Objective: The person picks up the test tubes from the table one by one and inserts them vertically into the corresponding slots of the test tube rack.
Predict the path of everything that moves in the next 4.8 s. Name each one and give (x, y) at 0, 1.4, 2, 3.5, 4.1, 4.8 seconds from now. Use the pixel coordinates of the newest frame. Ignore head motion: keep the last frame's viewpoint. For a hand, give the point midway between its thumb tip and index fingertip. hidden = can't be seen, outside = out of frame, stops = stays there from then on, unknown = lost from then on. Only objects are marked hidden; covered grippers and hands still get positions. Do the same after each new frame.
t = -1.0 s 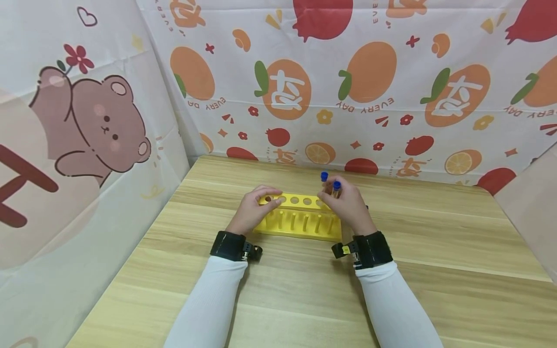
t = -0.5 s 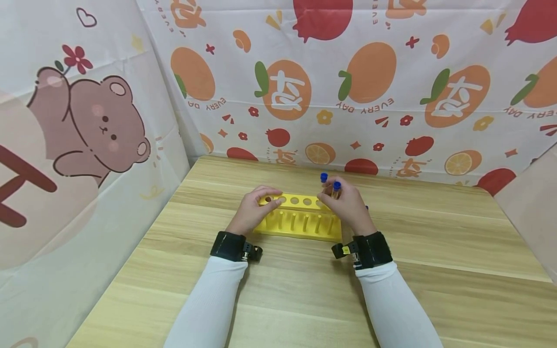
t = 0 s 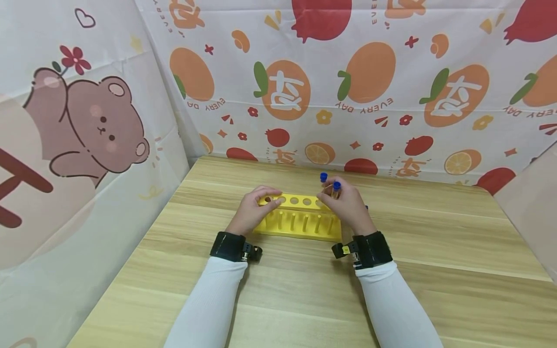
right hand: (305, 190) (305, 193) (305, 196) (304, 200) (312, 196) (339, 187)

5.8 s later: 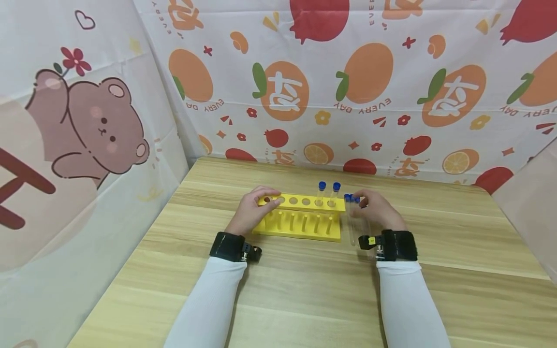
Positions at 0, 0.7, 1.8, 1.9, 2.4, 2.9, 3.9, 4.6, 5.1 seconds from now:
clear test tube with blue cap: hidden hidden (362, 229) (362, 229) (361, 229) (361, 229) (364, 218) (365, 212) (363, 209)
right hand: (337, 206) (335, 211) (342, 212) (341, 212) (340, 213) (340, 213) (344, 191) (344, 188) (340, 186)

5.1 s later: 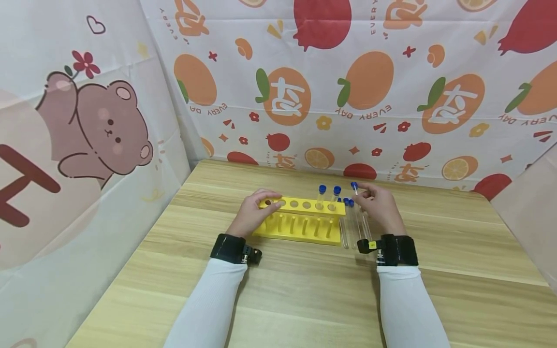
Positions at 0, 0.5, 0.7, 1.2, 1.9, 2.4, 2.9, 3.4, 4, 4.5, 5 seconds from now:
clear test tube with blue cap: (363, 213) (364, 202) (366, 196) (365, 184) (363, 183) (356, 183) (339, 182) (322, 179) (314, 176) stops
right hand: (341, 189) (344, 177) (348, 171) (355, 163) (355, 163) (348, 164) (332, 167) (309, 164) (301, 165) stops

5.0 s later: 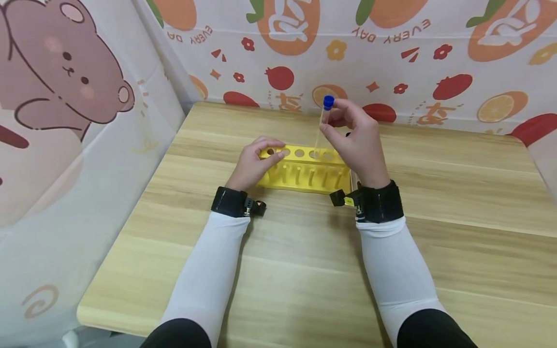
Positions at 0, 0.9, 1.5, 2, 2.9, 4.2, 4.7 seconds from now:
clear test tube with blue cap: (322, 127) (322, 128) (319, 135) (318, 139) (316, 145) (316, 149) (315, 150)
right hand: (308, 114) (309, 116) (305, 122) (302, 128) (300, 134) stops

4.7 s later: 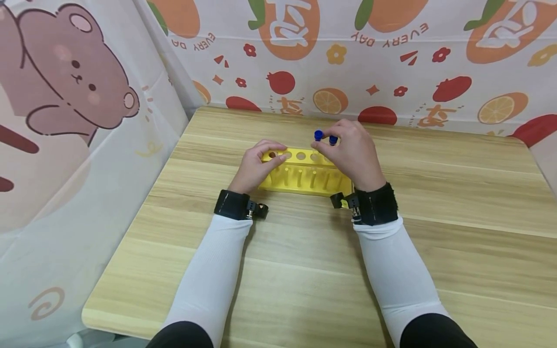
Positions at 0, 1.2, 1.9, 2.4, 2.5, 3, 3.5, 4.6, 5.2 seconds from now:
clear test tube with blue cap: hidden hidden (368, 177) (368, 177) (368, 177) (368, 177) (368, 176) (376, 162) (375, 146)
right hand: (302, 142) (304, 140) (331, 116) (361, 111) (361, 113) (360, 131) (353, 154) (360, 138) (361, 113)

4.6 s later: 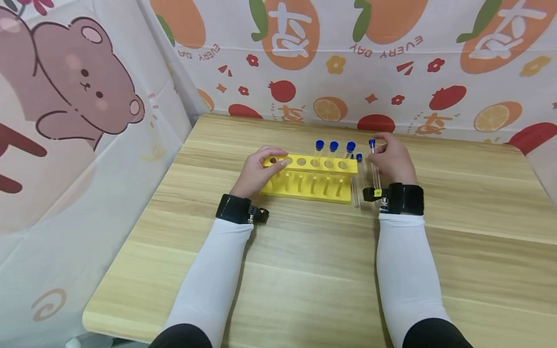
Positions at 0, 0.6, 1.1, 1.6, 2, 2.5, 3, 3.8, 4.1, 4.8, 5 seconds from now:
clear test tube with blue cap: (375, 167) (373, 151) (366, 144) (350, 140) (338, 138) (324, 137) (318, 138) (310, 139) (309, 139) (306, 143) (305, 145)
right hand: (359, 144) (359, 120) (350, 109) (326, 116) (316, 119) (308, 119) (302, 123) (294, 129) (295, 126) (293, 132) (292, 132)

